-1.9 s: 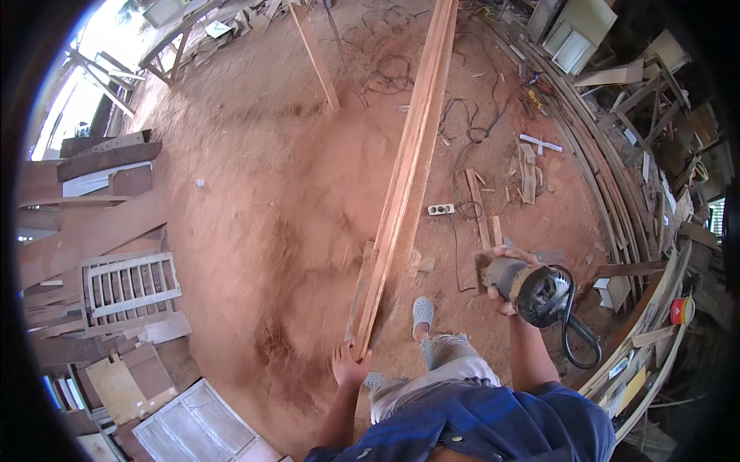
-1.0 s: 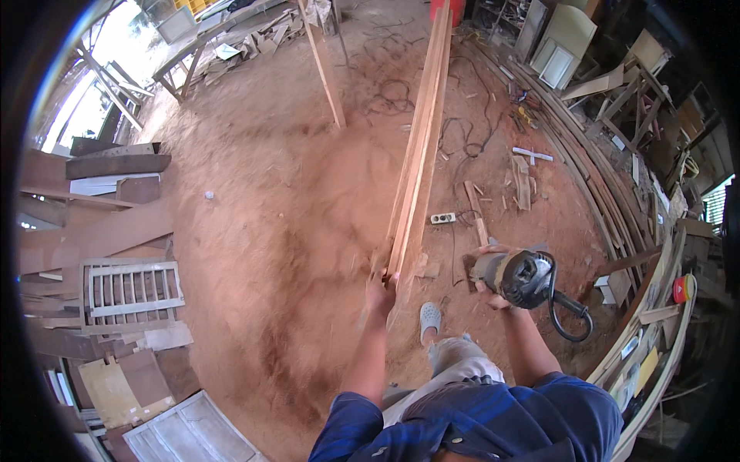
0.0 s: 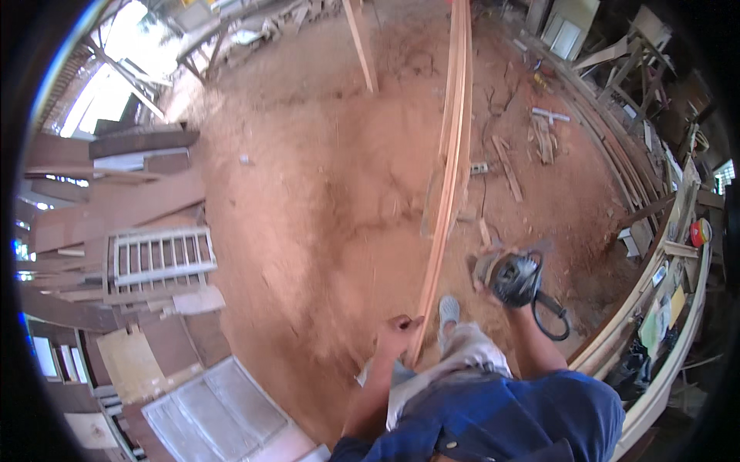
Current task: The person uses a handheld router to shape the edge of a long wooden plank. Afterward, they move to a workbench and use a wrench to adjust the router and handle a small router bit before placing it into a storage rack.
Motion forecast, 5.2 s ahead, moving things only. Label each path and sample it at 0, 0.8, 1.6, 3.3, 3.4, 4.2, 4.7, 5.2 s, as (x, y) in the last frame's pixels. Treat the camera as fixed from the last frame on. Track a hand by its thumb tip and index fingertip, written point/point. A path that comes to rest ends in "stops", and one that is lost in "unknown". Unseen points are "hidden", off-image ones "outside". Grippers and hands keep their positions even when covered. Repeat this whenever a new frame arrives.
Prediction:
handheld electric trim router: (509, 277) (452, 404) (419, 387) (452, 235) (454, 238) (405, 394) (427, 328) (462, 213)
long narrow wooden plank: (450, 179) (450, 209) (450, 209) (421, 293) (422, 294) (426, 290) (428, 255) (445, 176)
left hand: (419, 321)/(411, 322) (446, 414)/(469, 401) (402, 316)/(404, 312) (415, 328)/(417, 330) (415, 328)/(416, 330) (414, 326)/(415, 328) (411, 331)/(413, 330) (440, 280)/(428, 268)
right hand: (476, 285)/(500, 253) (450, 385)/(454, 375) (418, 371)/(425, 363) (428, 245)/(446, 233) (427, 247)/(445, 234) (402, 374)/(414, 363) (436, 313)/(434, 297) (434, 223)/(442, 209)

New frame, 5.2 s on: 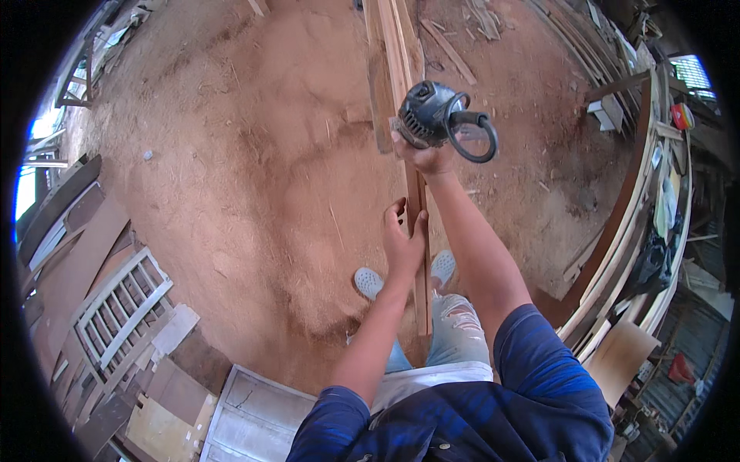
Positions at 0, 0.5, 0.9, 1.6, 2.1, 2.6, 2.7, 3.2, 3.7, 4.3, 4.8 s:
handheld electric trim router: (428, 115) (394, 38) outside outside (403, 162) (409, 49) (399, 9) outside outside outside outside
long narrow wooden plank: (398, 64) outside (385, 48) (393, 75) (382, 31) (384, 0) outside (385, 1) (385, 1) outside outside
left hand: (424, 215)/(402, 201) (417, 193)/(394, 182) (419, 202)/(397, 193) (421, 193)/(396, 183) (382, 207)/(369, 196) (412, 202)/(402, 198) (412, 204)/(403, 202) (460, 64)/(446, 55) (487, 37)/(470, 43) (387, 78)/(377, 80) (393, 104)/(388, 103)
right hand: (391, 138)/(397, 117) (371, 57)/(397, 36) outside (367, 16)/(396, 3) (389, 148)/(403, 126) (394, 52)/(393, 43) (373, 25)/(385, 11) outside outside outside outside

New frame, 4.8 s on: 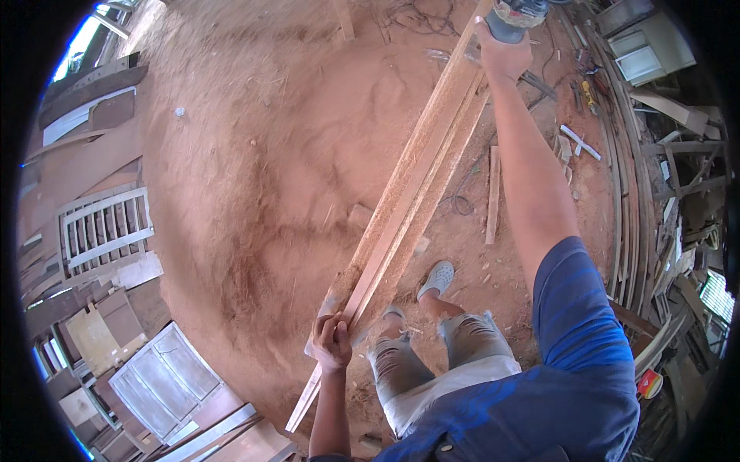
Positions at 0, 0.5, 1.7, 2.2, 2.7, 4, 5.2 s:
handheld electric trim router: (516, 14) (486, 72) (447, 152) outside outside outside outside
long narrow wooden plank: (439, 144) (418, 184) (459, 95) (466, 76) (477, 54) (471, 67) outside
left hand: (341, 322)/(339, 316) (345, 319)/(344, 314) (343, 321)/(340, 315) (418, 199)/(400, 195) (423, 179)/(409, 175) (412, 206)/(399, 198) (511, 9)/(497, 1)
right hand: (475, 20)/(508, 25) (445, 83)/(479, 81) (410, 157)/(447, 138) (478, 3)/(515, 5) outside outside outside

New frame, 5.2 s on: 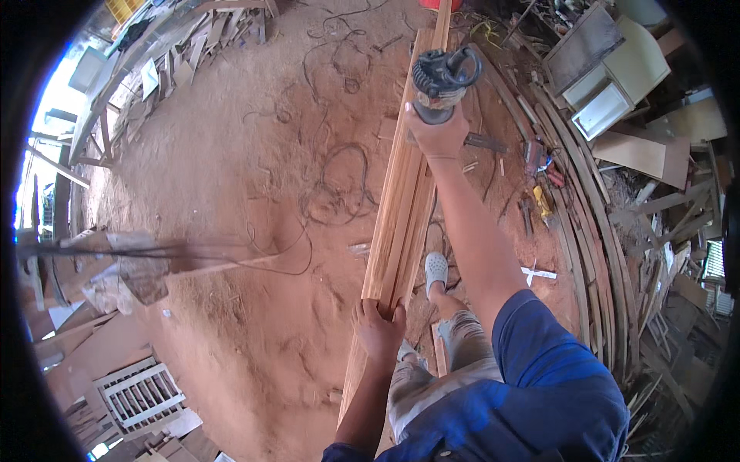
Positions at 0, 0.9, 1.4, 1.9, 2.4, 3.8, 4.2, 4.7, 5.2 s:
handheld electric trim router: (438, 83) outside (442, 38) (435, 113) (402, 273) outside (436, 35) (419, 133) (450, 3)
long narrow wooden plank: (405, 237) (409, 198) (403, 220) (400, 255) (408, 223) (421, 116) (415, 149) (397, 222) (416, 194)
left hand: (398, 306)/(378, 307) (389, 324)/(374, 322) (390, 317)/(376, 317) (395, 304)/(380, 302) (370, 307)/(380, 301) (432, 88)/(422, 80) (418, 173)/(407, 162) (396, 282)/(382, 270) (397, 299)/(382, 283)
right hand: (408, 107)/(439, 92) (424, 18)/(448, 17) (415, 56)/(441, 48) (404, 135)/(423, 125) (399, 252)/(409, 238) outside (416, 50)/(441, 39) (398, 134)/(428, 113) (427, 16)/(449, 10)

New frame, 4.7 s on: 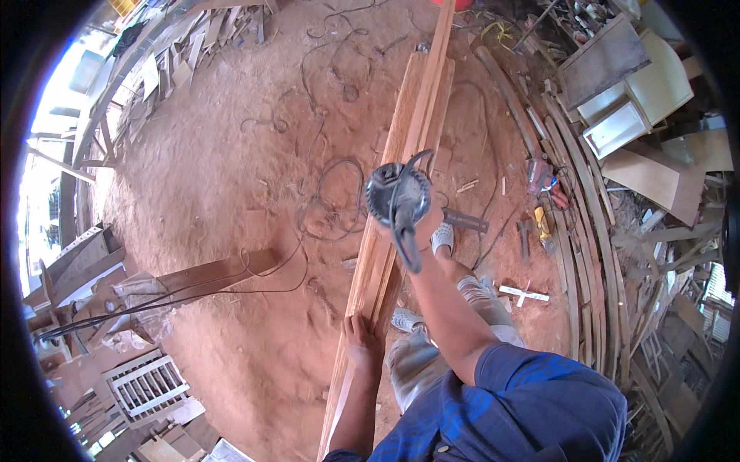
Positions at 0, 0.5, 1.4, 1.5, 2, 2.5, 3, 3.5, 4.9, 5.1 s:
handheld electric trim router: (399, 196) (453, 22) (449, 43) (447, 60) (419, 175) (382, 288) (432, 90) (444, 8) (431, 98) (448, 36)
long narrow wooden plank: (380, 266) (404, 233) (392, 258) (392, 266) (380, 293) (398, 232) (387, 262) (404, 185) (394, 230) (399, 223)
left hand: (375, 323)/(363, 312) (375, 337)/(361, 323) (379, 328)/(366, 312) (380, 325)/(366, 309) (380, 314)/(367, 304) (374, 315)/(368, 309) (377, 328)/(362, 314) (415, 212)/(391, 201) (388, 295)/(373, 285) (383, 303)/(370, 290)
right hand: (377, 196)/(411, 172) (424, 39)/(452, 30) (414, 63)/(444, 53) (411, 82)/(437, 71) (381, 193)/(400, 179) (373, 270)/(389, 253) (398, 110)/(431, 88) (422, 21)/(449, 16) (405, 101)/(431, 82) (421, 49)/(447, 40)

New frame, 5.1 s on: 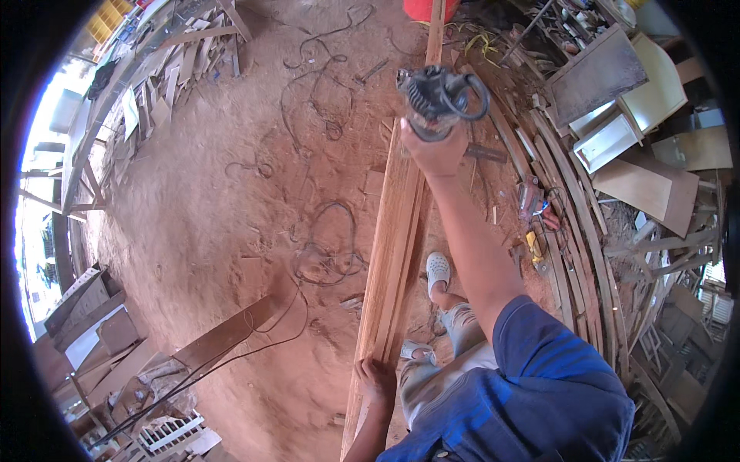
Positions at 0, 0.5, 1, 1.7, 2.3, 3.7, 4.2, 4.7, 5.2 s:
handheld electric trim router: (435, 102) (440, 42) (438, 62) (414, 191) (387, 280) (451, 77) (439, 50) (402, 205) (424, 95)
long narrow wooden plank: (392, 289) (394, 284) (389, 296) (386, 318) (402, 222) (415, 149) (423, 132) (412, 160) (402, 222)
left hand: (384, 363)/(371, 355) (380, 372)/(367, 362) (381, 370)/(367, 361) (383, 362)/(367, 352) (403, 307)/(387, 296) (439, 168)/(421, 158) (430, 143)/(415, 134) (403, 249)/(400, 243) (403, 265)/(387, 249)
right hand: (405, 121)/(433, 106) (412, 59)/(442, 50) (408, 81)/(434, 69) (389, 210)/(413, 185) (383, 264)/(405, 241) (413, 92)/(435, 76) (414, 68)/(440, 51) (398, 188)/(420, 163) (401, 110)/(430, 90)

